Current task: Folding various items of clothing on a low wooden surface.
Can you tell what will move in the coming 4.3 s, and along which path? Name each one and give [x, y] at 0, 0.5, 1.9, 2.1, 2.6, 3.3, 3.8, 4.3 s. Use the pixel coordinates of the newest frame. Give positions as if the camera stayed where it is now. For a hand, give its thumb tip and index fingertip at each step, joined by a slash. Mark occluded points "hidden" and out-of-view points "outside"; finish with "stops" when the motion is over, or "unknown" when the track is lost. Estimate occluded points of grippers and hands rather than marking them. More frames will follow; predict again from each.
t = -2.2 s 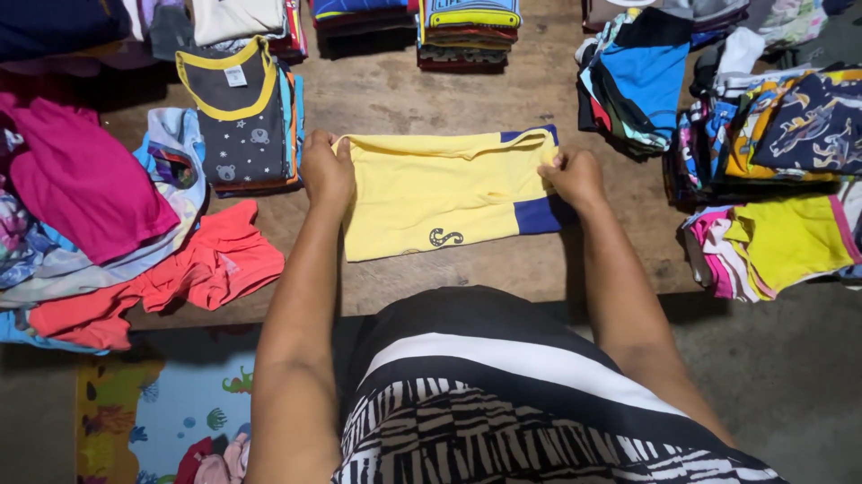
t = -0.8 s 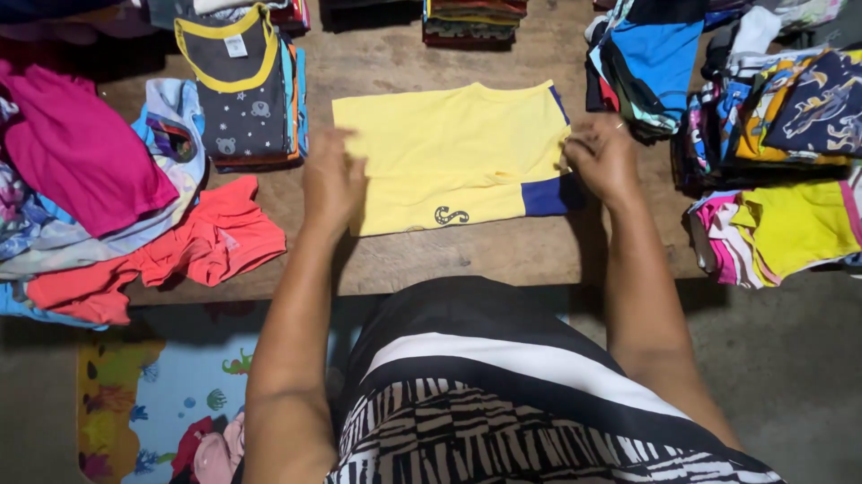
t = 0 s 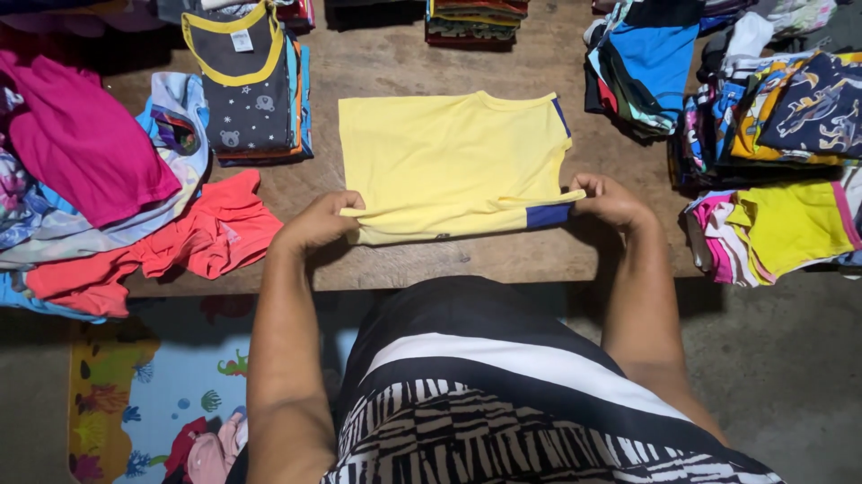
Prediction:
yellow and navy child's tank top: [455, 169] [452, 162] [471, 189] [465, 191] stops
left hand: [357, 227]/[361, 222] [364, 205]/[346, 163] [376, 188]/[375, 183] [380, 214]/[380, 204] [393, 200]/[395, 190] [375, 174]/[374, 169] [370, 163]/[364, 153] [447, 203]/[453, 168]
right hand: [572, 211]/[573, 201] [564, 195]/[568, 173] [578, 169]/[583, 164] [570, 194]/[569, 187] [552, 171]/[556, 170] [462, 217]/[467, 211] [465, 216]/[461, 186] [479, 198]/[499, 153]

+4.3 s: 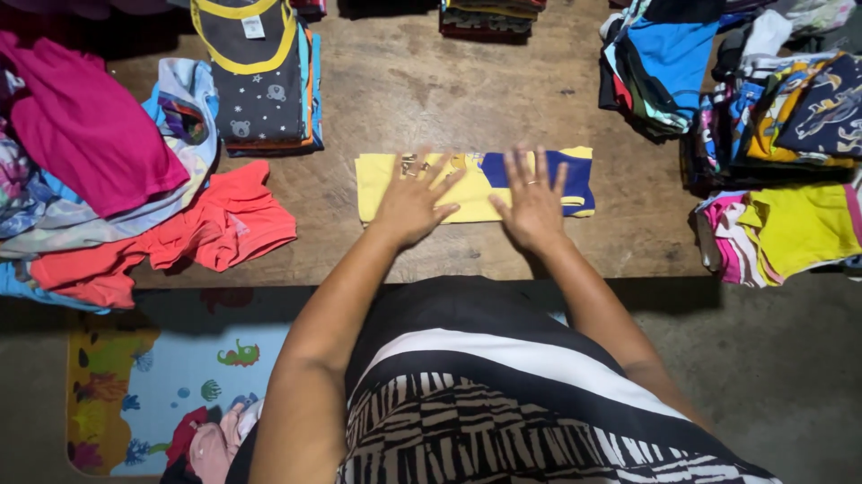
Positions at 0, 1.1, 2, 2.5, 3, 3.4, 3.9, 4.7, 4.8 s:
yellow and navy child's tank top: [474, 186] [479, 182] [525, 175] [523, 177] [528, 177] [470, 171] [456, 180] [358, 132] [313, 100]
left hand: [458, 200]/[464, 165] [397, 185]/[379, 166] [525, 192]/[533, 177] [508, 202]/[499, 158] [494, 189]/[481, 180] [480, 230]/[487, 217] [444, 222]/[435, 202] [348, 177]/[306, 131] [304, 150]/[253, 102]
right hand: [489, 196]/[510, 151] [444, 205]/[450, 163] [561, 177]/[575, 160] [533, 187]/[549, 148] [549, 168]/[529, 192] [550, 125]/[499, 140] [473, 173]/[491, 154] [373, 126]/[357, 100] [321, 84]/[302, 66]

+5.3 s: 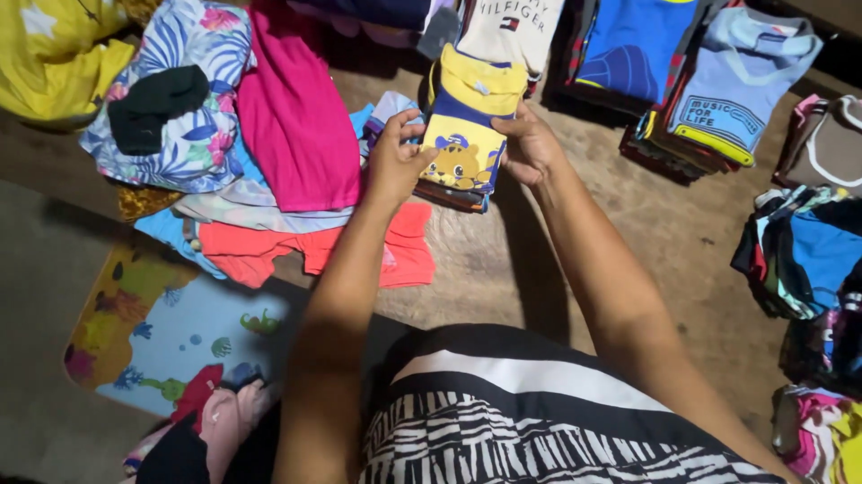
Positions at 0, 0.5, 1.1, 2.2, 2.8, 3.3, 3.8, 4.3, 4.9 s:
magenta short-sleeved top: [296, 118] [296, 118] [302, 130] [641, 320] [575, 209] [654, 291] [657, 359] [616, 237] [607, 229]
left hand: [436, 153]/[414, 113] [457, 186]/[454, 155] [324, 218]/[309, 202] [529, 298]/[554, 289] [563, 264]/[566, 256] [676, 301]/[690, 252] [710, 383]/[705, 355] [588, 310]/[592, 291] [593, 256]/[587, 257]
right hand: [492, 124]/[486, 89] [488, 128]/[494, 92] [363, 220]/[349, 180] [729, 261]/[692, 267] [587, 303]/[606, 264] [702, 265]/[682, 251] [771, 371]/[781, 351] [631, 323]/[641, 303] [655, 270]/[657, 268]

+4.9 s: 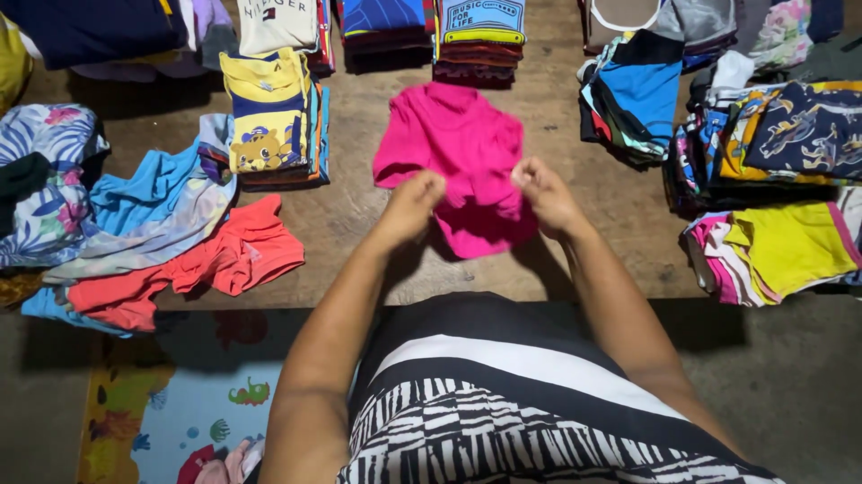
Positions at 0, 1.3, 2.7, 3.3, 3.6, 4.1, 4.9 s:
magenta short-sleeved top: [458, 168] [475, 199] [454, 198] [440, 184] [468, 203] [447, 194] [478, 182]
left hand: [444, 195]/[445, 199] [438, 170]/[451, 162] [425, 154]/[426, 131] [388, 147]/[416, 138] [451, 208]/[459, 187] [421, 166]/[445, 155] [452, 208]/[452, 165]
right hand: [509, 184]/[511, 182] [525, 170]/[504, 150] [472, 204]/[455, 184] [536, 155]/[528, 156] [532, 150]/[525, 143] [535, 150]/[529, 157] [589, 116]/[591, 121]

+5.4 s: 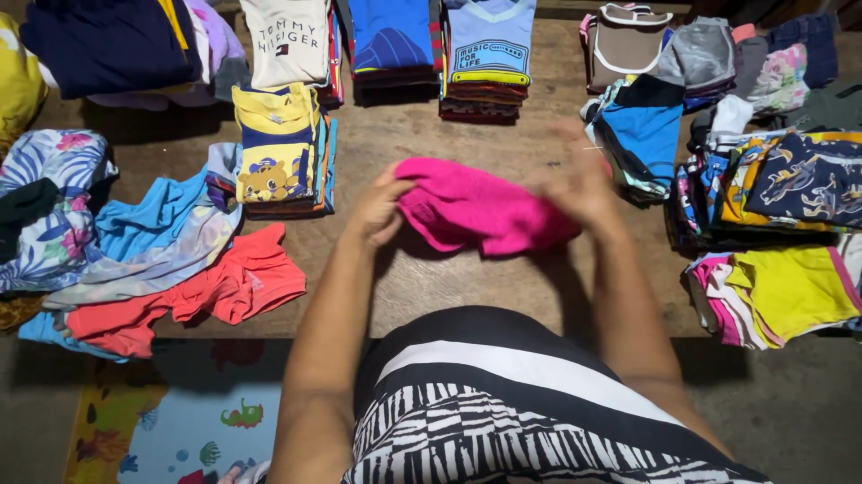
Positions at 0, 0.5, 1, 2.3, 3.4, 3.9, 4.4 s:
magenta short-sleeved top: [478, 208] [468, 220] [475, 222] [459, 241] [473, 231] [454, 224] [460, 224]
left hand: [416, 178]/[421, 159] [403, 202]/[414, 176] [431, 204]/[456, 188] [462, 198]/[490, 221] [469, 200]/[484, 185] [461, 210]/[468, 181] [462, 217]/[465, 187]
right hand: [528, 180]/[553, 124] [515, 183]/[499, 173] [524, 154]/[523, 145] [456, 221]/[434, 223] [523, 178]/[521, 170] [495, 191]/[497, 183] [516, 187]/[521, 179]

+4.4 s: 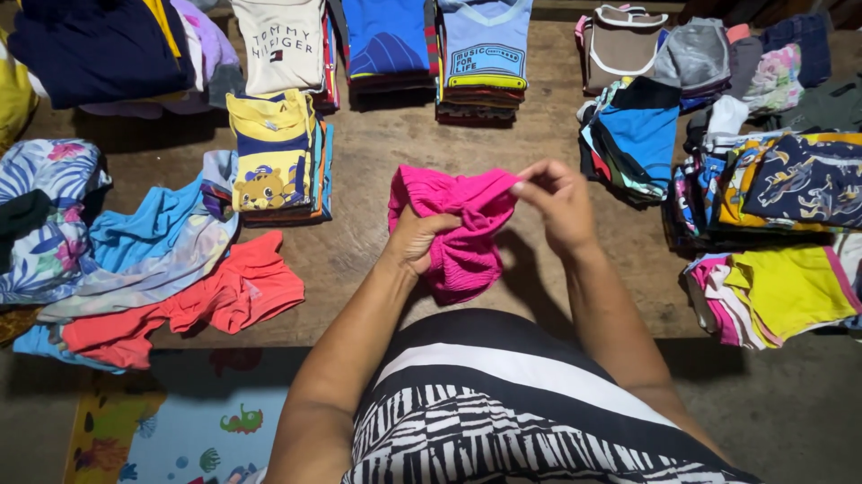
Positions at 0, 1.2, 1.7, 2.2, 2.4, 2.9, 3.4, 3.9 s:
magenta short-sleeved top: [458, 229] [459, 222] [460, 198] [488, 182] [479, 196] [479, 237] [477, 247] [475, 255]
left hand: [460, 222]/[462, 192] [457, 201]/[464, 181] [390, 154]/[408, 140] [356, 199]/[364, 172] [401, 229]/[381, 209] [399, 272]/[380, 248] [392, 209]/[387, 209] [403, 216]/[390, 211]
right hand: [514, 190]/[518, 183] [524, 182]/[536, 165] [561, 160]/[558, 146] [598, 236]/[584, 207] [555, 232]/[571, 218] [536, 267]/[553, 259] [520, 207]/[536, 196] [502, 162]/[515, 140]

